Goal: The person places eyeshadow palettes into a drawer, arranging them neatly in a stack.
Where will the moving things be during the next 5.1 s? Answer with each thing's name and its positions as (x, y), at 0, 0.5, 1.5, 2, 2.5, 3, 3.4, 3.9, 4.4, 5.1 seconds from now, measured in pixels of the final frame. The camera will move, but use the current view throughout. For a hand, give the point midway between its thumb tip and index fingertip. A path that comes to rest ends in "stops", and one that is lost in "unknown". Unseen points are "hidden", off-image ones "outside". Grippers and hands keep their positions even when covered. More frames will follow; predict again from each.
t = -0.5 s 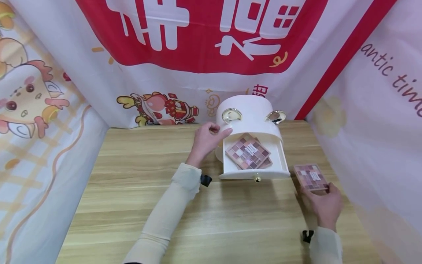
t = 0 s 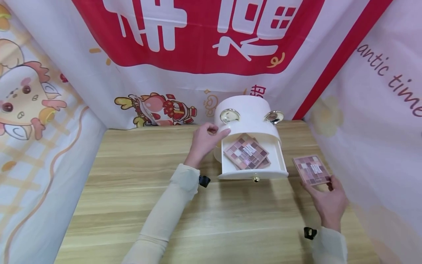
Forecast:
pink eyeshadow palette: (312, 170) (311, 164) (303, 159) (291, 160) (276, 161) (264, 152) (256, 149) stops
right hand: (312, 179) (312, 173) (308, 168) (298, 172) (285, 167) (273, 157) (263, 152) (262, 148) (271, 144) (283, 161)

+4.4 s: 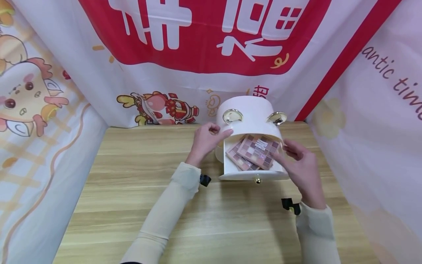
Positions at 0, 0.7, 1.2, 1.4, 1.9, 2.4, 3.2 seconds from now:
right hand: (275, 145) (286, 162) (281, 177) (278, 183) (263, 187) (255, 185) (252, 176)

